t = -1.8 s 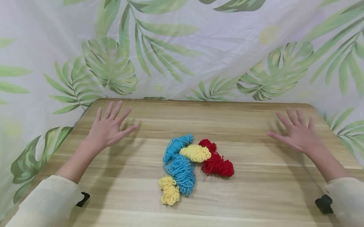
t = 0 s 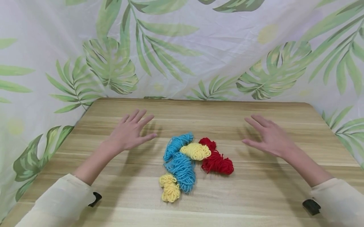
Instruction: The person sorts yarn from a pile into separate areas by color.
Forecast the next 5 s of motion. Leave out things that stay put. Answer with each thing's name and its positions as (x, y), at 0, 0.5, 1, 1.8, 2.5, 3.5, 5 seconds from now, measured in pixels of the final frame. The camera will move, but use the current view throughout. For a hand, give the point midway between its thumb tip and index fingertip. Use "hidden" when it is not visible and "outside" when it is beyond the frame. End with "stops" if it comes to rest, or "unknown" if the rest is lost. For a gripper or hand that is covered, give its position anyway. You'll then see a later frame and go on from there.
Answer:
small blue yarn bundle: (177, 144) (177, 144) (177, 144) (177, 144) (177, 143) (172, 141) (163, 134)
left hand: (148, 125) (156, 127) (165, 129) (175, 136) (176, 139) (169, 136) (159, 132)
right hand: (237, 129) (229, 131) (222, 136) (212, 139) (210, 141) (204, 143) (195, 148)

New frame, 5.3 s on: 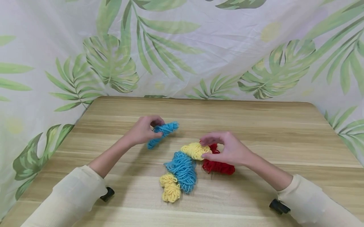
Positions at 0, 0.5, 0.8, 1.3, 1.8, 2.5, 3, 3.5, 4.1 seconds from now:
small blue yarn bundle: (162, 132) (156, 131) (152, 130) (145, 128) (137, 127) (130, 127) (128, 127) (124, 130) (125, 132)
left hand: (158, 130) (153, 128) (148, 127) (141, 124) (133, 123) (126, 123) (123, 123) (121, 125) (120, 126)
right hand: (194, 149) (192, 152) (190, 153) (188, 157) (185, 161) (182, 165) (181, 165) (177, 170) (177, 174)

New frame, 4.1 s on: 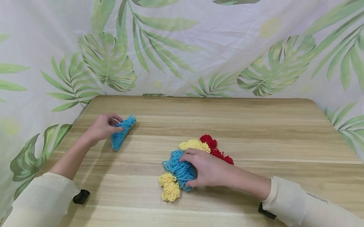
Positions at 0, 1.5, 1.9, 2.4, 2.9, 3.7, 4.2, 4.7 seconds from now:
large blue yarn bundle: (181, 169) (181, 164) (181, 159) (179, 154) (175, 150) (169, 144) (166, 141) (162, 139)
right hand: (176, 173) (180, 164) (180, 157) (179, 153) (175, 147) (170, 141) (166, 139) (162, 136)

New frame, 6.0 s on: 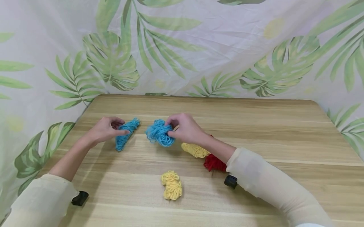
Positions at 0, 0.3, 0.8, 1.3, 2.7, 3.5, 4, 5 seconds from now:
large blue yarn bundle: (161, 133) (159, 133) (159, 134) (155, 131) (148, 129) (145, 133) (143, 134) (138, 135)
right hand: (161, 131) (159, 131) (157, 132) (154, 128) (144, 126) (141, 127) (139, 130) (138, 132)

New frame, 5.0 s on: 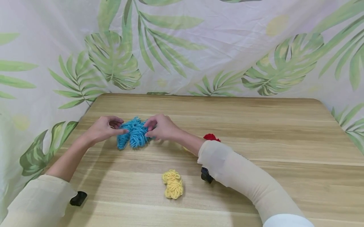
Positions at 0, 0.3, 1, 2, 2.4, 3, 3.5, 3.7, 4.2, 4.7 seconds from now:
oblong yellow yarn bundle: (195, 149) (195, 149) (195, 149) (195, 149) (195, 149) (199, 148) (200, 147) (202, 144) (203, 134) (206, 128)
left hand: (121, 127) (121, 125) (127, 121) (141, 122) (147, 123) (154, 124) (159, 125) (160, 125) (160, 126) (163, 128)
right hand: (139, 131) (144, 129) (160, 128) (177, 132) (183, 140) (191, 149) (194, 146) (194, 143) (196, 132) (199, 126)

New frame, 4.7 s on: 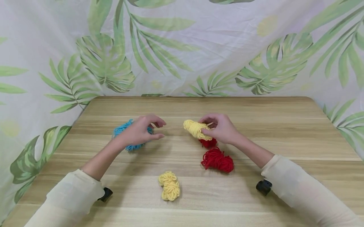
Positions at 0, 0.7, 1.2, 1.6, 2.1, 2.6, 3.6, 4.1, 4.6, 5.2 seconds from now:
oblong yellow yarn bundle: (198, 129) (201, 124) (203, 119) (204, 117) (207, 115) (208, 113) (214, 110) stops
left hand: (158, 130) (161, 133) (163, 134) (164, 136) (166, 140) (167, 145) (167, 159) (166, 163) (165, 174) (162, 179)
right hand: (194, 127) (197, 121) (200, 117) (201, 115) (202, 112) (204, 110) (209, 108) stops

